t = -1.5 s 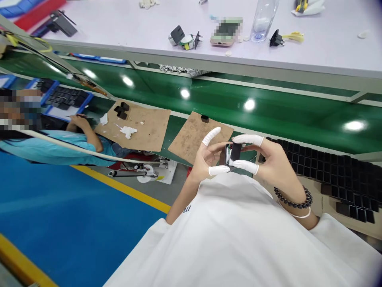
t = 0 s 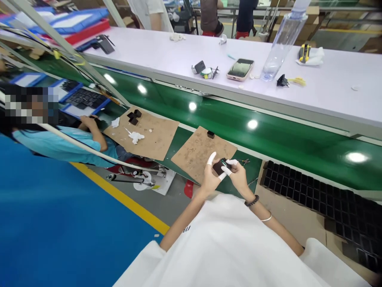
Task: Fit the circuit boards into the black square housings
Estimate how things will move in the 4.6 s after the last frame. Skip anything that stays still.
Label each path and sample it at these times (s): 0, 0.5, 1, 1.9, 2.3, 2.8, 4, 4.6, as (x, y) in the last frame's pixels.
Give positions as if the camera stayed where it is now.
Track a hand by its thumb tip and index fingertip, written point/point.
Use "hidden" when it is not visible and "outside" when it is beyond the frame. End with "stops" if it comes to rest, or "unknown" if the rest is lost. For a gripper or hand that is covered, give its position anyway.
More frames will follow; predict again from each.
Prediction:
black charger housing with circuit board: (220, 167) (221, 157) (219, 165) (220, 167) (218, 166) (216, 164) (229, 162) (220, 158)
right hand: (221, 167)/(222, 162) (220, 161)/(219, 159) (219, 169)/(218, 169) (220, 170)/(219, 165) (220, 169)/(218, 167) (219, 168)/(217, 167) (232, 159)/(225, 161) (237, 166)/(242, 164)

